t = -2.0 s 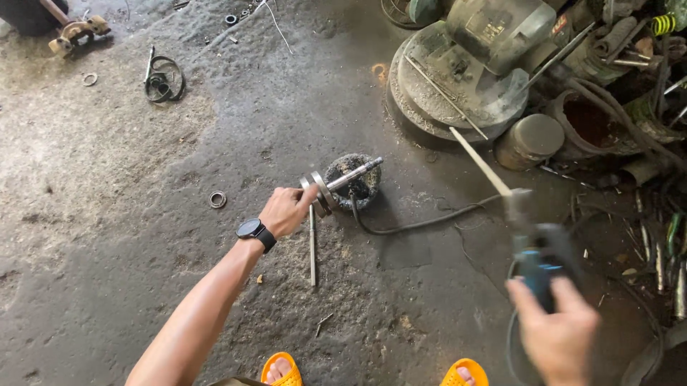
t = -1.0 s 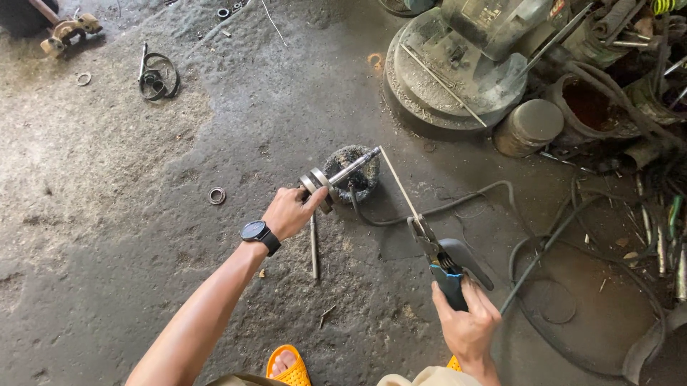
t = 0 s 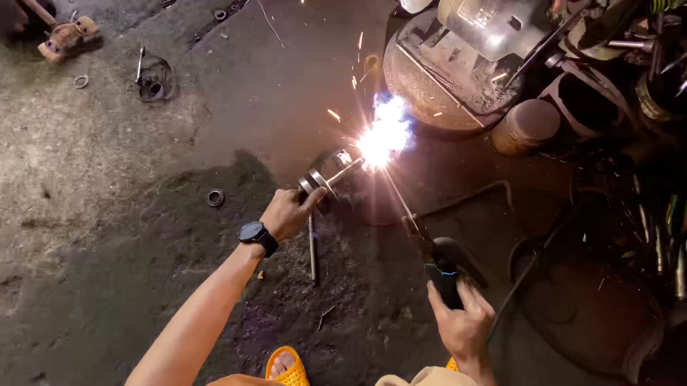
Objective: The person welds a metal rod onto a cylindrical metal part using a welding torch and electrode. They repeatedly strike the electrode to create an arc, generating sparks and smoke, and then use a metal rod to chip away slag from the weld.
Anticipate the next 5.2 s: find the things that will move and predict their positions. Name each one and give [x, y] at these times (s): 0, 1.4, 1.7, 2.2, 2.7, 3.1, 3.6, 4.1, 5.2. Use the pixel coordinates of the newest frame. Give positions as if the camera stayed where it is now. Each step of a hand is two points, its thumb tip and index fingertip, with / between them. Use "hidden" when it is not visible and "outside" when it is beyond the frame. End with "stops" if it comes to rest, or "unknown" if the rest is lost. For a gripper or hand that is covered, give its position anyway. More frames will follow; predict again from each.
left hand: [322, 190]/[316, 203] [319, 188]/[306, 204] [319, 186]/[314, 204] [325, 196]/[315, 196] [314, 183]/[295, 209] [313, 183]/[302, 208] [324, 196]/[318, 195] [314, 183]/[294, 207] [322, 192]/[306, 200]

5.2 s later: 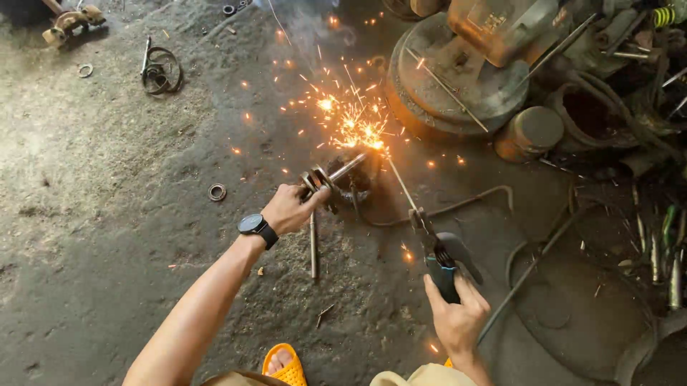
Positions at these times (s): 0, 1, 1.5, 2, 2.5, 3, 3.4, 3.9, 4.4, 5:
left hand: [325, 193]/[309, 201] [318, 180]/[303, 206] [326, 197]/[313, 204] [316, 182]/[298, 205] [314, 180]/[313, 203] [326, 195]/[310, 202] [314, 180]/[295, 205] [313, 180]/[317, 203] [326, 193]/[315, 199] [317, 181]/[299, 204]

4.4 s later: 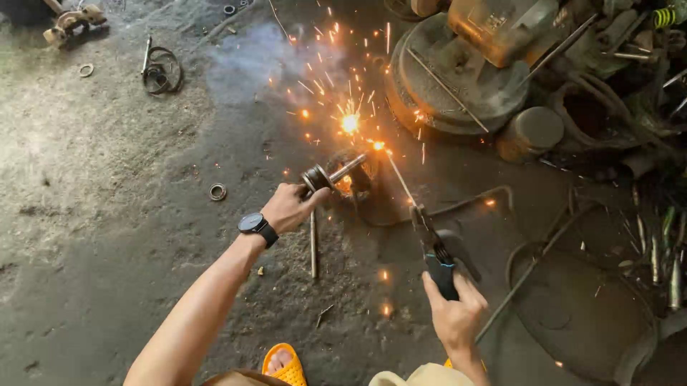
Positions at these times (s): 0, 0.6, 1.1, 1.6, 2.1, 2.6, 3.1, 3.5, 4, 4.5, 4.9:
steel crankshaft with round webs: [331, 178] [331, 178] [330, 178] [330, 177] [331, 178] [331, 179] [330, 178] [329, 178] [327, 178] [289, 190] [269, 198]
blue electrode holder with electrode: [437, 257] [434, 256] [440, 260] [442, 261] [439, 261] [434, 257] [439, 258] [443, 259] [502, 261] [628, 255] [637, 227]
left hand: [326, 193]/[314, 199] [316, 181]/[299, 205] [317, 181]/[307, 204] [322, 189]/[306, 202] [313, 177]/[292, 206] [311, 175]/[292, 205] [311, 176]/[294, 204] [310, 176]/[296, 202] [303, 176]/[291, 205] [266, 190]/[260, 211] [261, 205]/[256, 200]
right hand: [429, 274]/[444, 264] [426, 275]/[440, 272] [435, 277]/[448, 262] [431, 277]/[446, 271] [430, 277]/[446, 267] [425, 274]/[441, 265] [428, 274]/[445, 264] [431, 275]/[446, 268] [489, 279]/[495, 278] [639, 284]/[656, 266] [661, 227]/[652, 213]

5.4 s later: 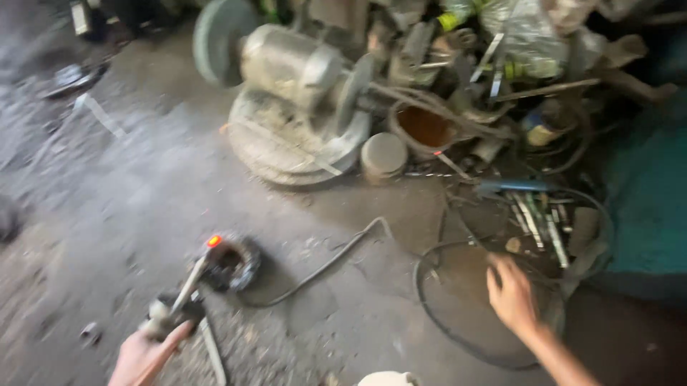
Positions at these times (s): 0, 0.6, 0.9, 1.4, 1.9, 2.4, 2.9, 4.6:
steel crankshaft with round webs: [180, 300] [137, 378] outside [198, 351] [196, 352] [217, 357] [229, 335] hidden
metal chipping rod with small head: [213, 352] [197, 336] [214, 328] [272, 295] [262, 258] [449, 238] [545, 322] [290, 120]
spatter-covered metal grounding ring with cable: [230, 264] [230, 264] [230, 264] [230, 264] [241, 249] [419, 217] [429, 209] [429, 209]
left hand: [183, 329]/[178, 329] outside outside [190, 382]/outside outside/[202, 385] [207, 379]/[207, 366] [226, 353]/[247, 358] unknown
right hand: [488, 271]/[489, 258] [210, 365]/[228, 352] [245, 347]/[252, 342] [309, 316]/[304, 298] [287, 257]/[277, 256] [463, 251]/[460, 242] [575, 342]/[579, 330] [346, 233]/[339, 222]

